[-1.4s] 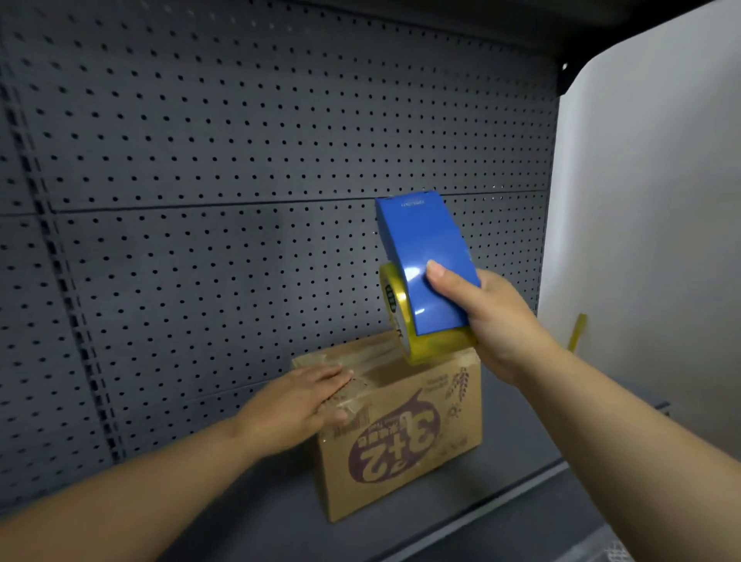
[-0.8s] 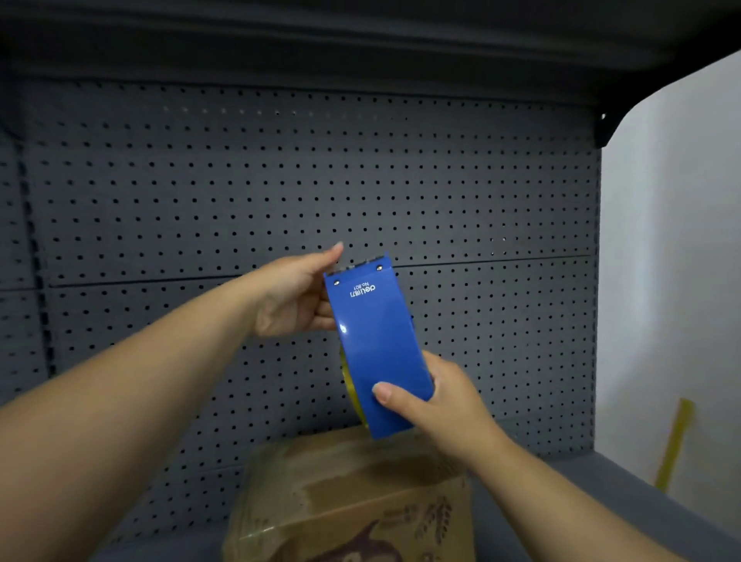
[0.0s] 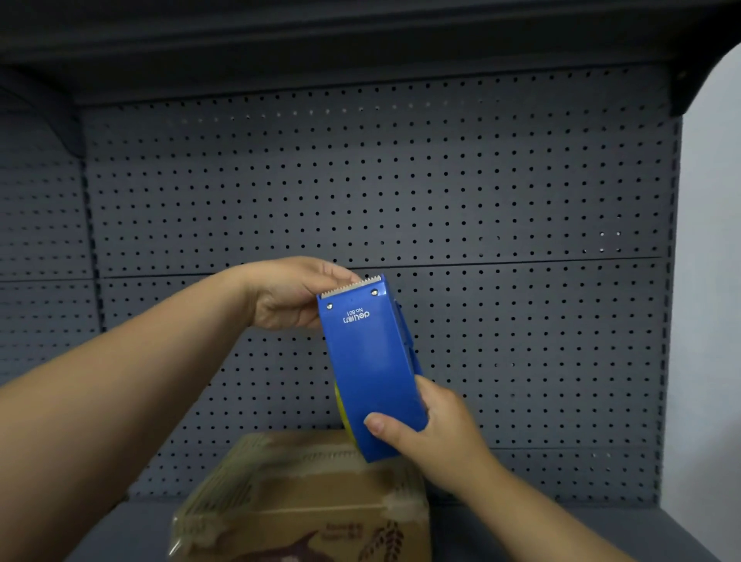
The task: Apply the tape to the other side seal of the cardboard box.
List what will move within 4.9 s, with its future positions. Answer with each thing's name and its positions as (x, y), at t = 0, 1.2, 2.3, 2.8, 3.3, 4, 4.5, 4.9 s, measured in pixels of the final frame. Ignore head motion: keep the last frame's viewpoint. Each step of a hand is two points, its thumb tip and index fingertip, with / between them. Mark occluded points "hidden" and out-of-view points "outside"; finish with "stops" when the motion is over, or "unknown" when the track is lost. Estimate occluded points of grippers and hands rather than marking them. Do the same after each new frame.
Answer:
blue tape dispenser with yellow tape roll: (370, 366) (336, 354) (429, 388) (419, 432) (421, 555) outside outside outside
brown printed cardboard box: (307, 516) (307, 516) (307, 516) (307, 516) outside (296, 541) (300, 504) (301, 499)
left hand: (367, 296)/(370, 310) (341, 293)/(336, 306) (427, 266)/(424, 285) (404, 299)/(402, 322) (394, 373)/(394, 403) (394, 432)/(400, 464) (373, 466)/(372, 476) (407, 450)/(392, 471)
right hand: (370, 420)/(375, 399) (317, 381)/(318, 369) (407, 389)/(405, 390) (394, 441)/(395, 440) outside outside outside outside

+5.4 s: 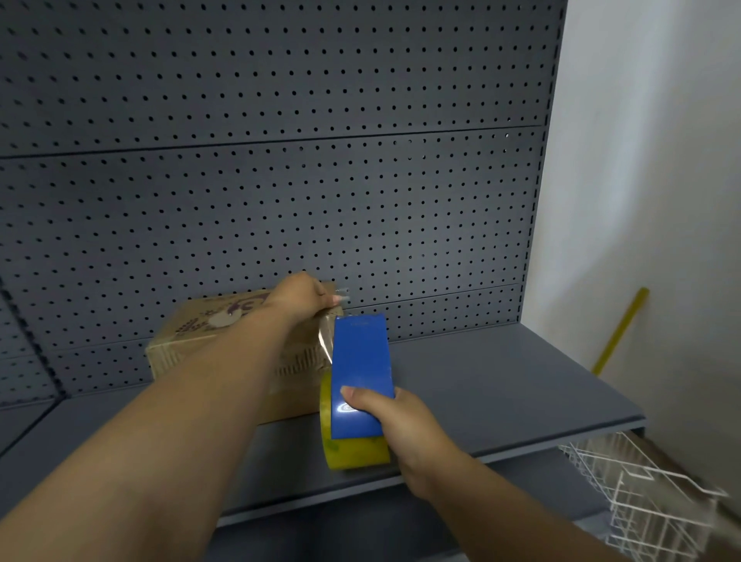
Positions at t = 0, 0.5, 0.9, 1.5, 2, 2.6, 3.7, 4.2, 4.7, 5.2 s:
blue tape dispenser with yellow tape roll: (359, 389) (360, 390) (370, 392) (327, 311) (314, 336) (313, 373) (310, 361) (307, 360) (325, 393) (328, 415)
brown printed cardboard box: (249, 357) (244, 358) (254, 359) (262, 357) (265, 347) (258, 354) (239, 386) (230, 386) (231, 383) (228, 378)
left hand: (339, 296)/(315, 310) (346, 304)/(341, 308) (351, 315)/(354, 313) (334, 271)/(346, 272) (340, 268)/(343, 278) (327, 270)/(350, 268) (307, 285)/(327, 287) (315, 304)/(307, 315) (316, 304)/(324, 299) (321, 308)/(320, 302)
right hand: (338, 393)/(340, 389) (337, 394)/(342, 392) (348, 396)/(345, 394) (327, 310)/(324, 319) (323, 327)/(319, 331) (311, 371)/(312, 371) (298, 366)/(299, 366) (306, 355)/(301, 364) (309, 403)/(315, 406) (318, 392)/(317, 414)

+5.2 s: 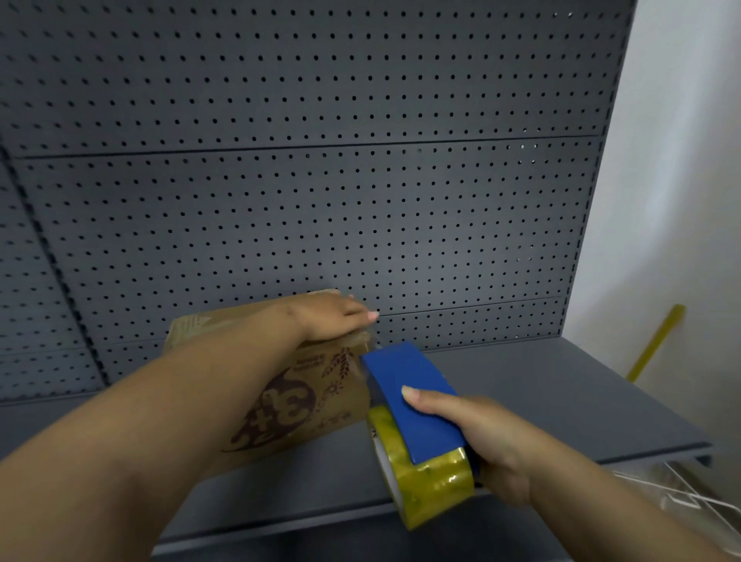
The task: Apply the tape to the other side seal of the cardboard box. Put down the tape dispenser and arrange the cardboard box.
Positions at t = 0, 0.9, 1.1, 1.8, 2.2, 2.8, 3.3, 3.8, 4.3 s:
blue tape dispenser with yellow tape roll: (418, 429) (410, 422) (420, 423) (440, 343) (447, 347) (423, 359) stops
brown printed cardboard box: (276, 380) (269, 382) (269, 382) (267, 368) (268, 366) (271, 365) (293, 371) (289, 405) (291, 409)
left hand: (375, 314)/(369, 307) (370, 321)/(378, 319) (373, 323)/(376, 321) (389, 344)/(371, 357) (386, 356)/(381, 360) (374, 339)/(385, 310) (211, 326)/(202, 338) (158, 319)/(200, 364) (170, 295)/(193, 321)
right hand: (401, 404)/(390, 424) (377, 367)/(378, 398) (391, 374)/(389, 396) (419, 340)/(444, 346) (430, 372)/(453, 350) (357, 260)/(355, 262) (361, 308)/(381, 296) (370, 315)/(366, 321) (393, 285)/(391, 308)

